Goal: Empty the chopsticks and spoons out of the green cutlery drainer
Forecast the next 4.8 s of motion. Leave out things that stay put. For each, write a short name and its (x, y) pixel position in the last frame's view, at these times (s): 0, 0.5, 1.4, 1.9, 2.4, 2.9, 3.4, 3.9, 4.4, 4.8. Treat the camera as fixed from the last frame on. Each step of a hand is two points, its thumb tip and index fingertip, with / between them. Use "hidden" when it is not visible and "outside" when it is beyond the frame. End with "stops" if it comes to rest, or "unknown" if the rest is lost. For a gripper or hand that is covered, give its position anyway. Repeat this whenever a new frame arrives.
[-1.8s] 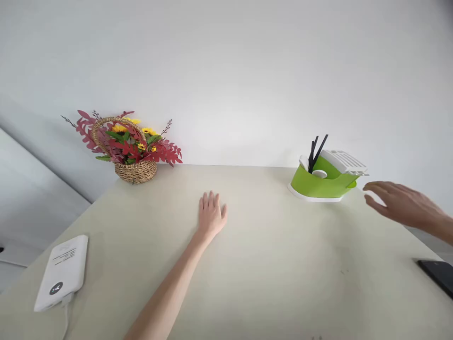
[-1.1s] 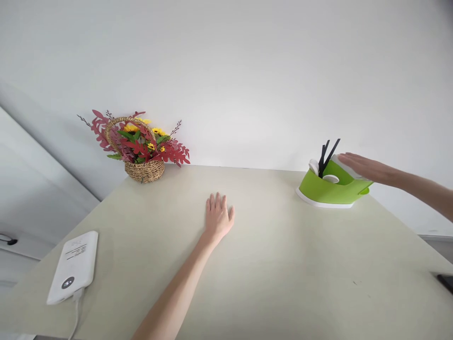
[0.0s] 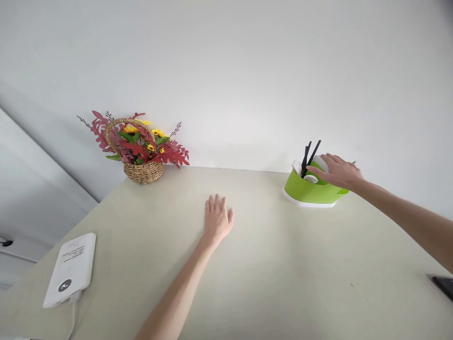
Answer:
green cutlery drainer: (317, 186) (301, 188) (264, 207) (263, 206) (262, 207) (264, 205) (264, 205) (268, 201) stops
bunch of black chopsticks: (307, 161) (291, 161) (251, 177) (248, 180) (248, 180) (249, 179) (251, 179) stops
bunch of white spoons: (303, 173) (285, 175) (239, 189) (236, 190) (236, 191) (237, 190) (241, 188) stops
left hand: (230, 210)/(224, 199) (230, 210)/(224, 199) (225, 211)/(225, 201) (222, 213)/(230, 201) (221, 213)/(230, 204) unknown
right hand: (309, 165)/(320, 156) (293, 167)/(302, 159) (252, 181)/(264, 176) (252, 183)/(259, 177) (254, 188)/(257, 179) (257, 192)/(256, 177) (261, 189)/(258, 178) (263, 186)/(258, 173) stops

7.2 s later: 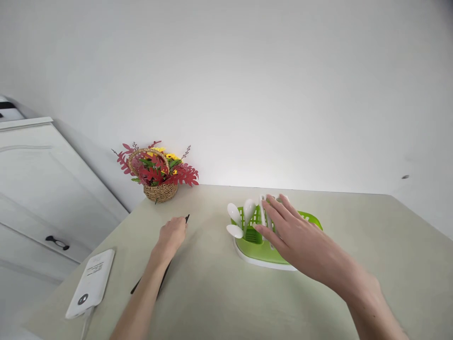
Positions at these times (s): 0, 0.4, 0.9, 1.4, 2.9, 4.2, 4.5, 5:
green cutlery drainer: (273, 239) (275, 239) (274, 239) (274, 239) (285, 236) stops
bunch of black chopsticks: (163, 260) (156, 263) (161, 265) (176, 263) stops
bunch of white spoons: (239, 219) (239, 219) (239, 219) (239, 219) (247, 206) (244, 211) (243, 209) (220, 204)
left hand: (183, 229)/(186, 234) (186, 228)/(187, 227) (192, 228)/(191, 220) (193, 216)/(194, 204) (255, 204)/(257, 201) (253, 206)/(251, 214) (248, 201)/(244, 215) (202, 178)/(207, 190)
right hand: (259, 225)/(262, 205) (259, 224)/(261, 204) (259, 225)/(261, 203) (260, 226)/(261, 204) (283, 242)/(268, 223) (283, 248)/(268, 220) stops

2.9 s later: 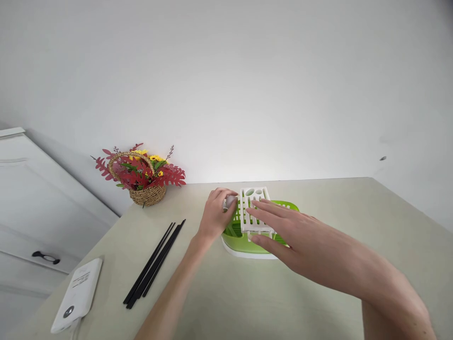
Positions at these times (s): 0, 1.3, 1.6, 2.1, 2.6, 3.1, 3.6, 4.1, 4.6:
bunch of white spoons: (229, 203) (226, 208) (224, 206) (199, 204) (170, 238) (179, 257) (184, 260) (189, 262) (191, 262)
left hand: (236, 200)/(239, 197) (235, 202)/(233, 210) (229, 198)/(226, 212) (179, 179)/(185, 190) (163, 200)/(163, 212) (191, 220)/(180, 230) (196, 225)/(186, 235) (201, 228)/(195, 242) (205, 228)/(198, 242)
right hand: (255, 236)/(245, 218) (255, 241)/(245, 214) (254, 241)/(245, 215) (255, 239)/(246, 213) (252, 242)/(245, 213) stops

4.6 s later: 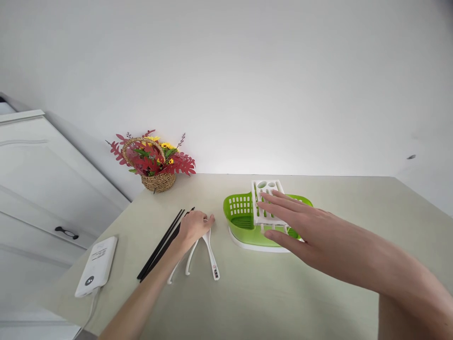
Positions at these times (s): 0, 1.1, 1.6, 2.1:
green cutlery drainer: (268, 220) (267, 221) (267, 219) (210, 183)
left hand: (212, 216)/(205, 228) (226, 197)/(227, 194) (296, 227)/(291, 201) (209, 175)/(211, 164)
right hand: (266, 232)/(257, 202) (268, 222)/(259, 198) (292, 183)/(282, 164) (285, 189)/(273, 177)

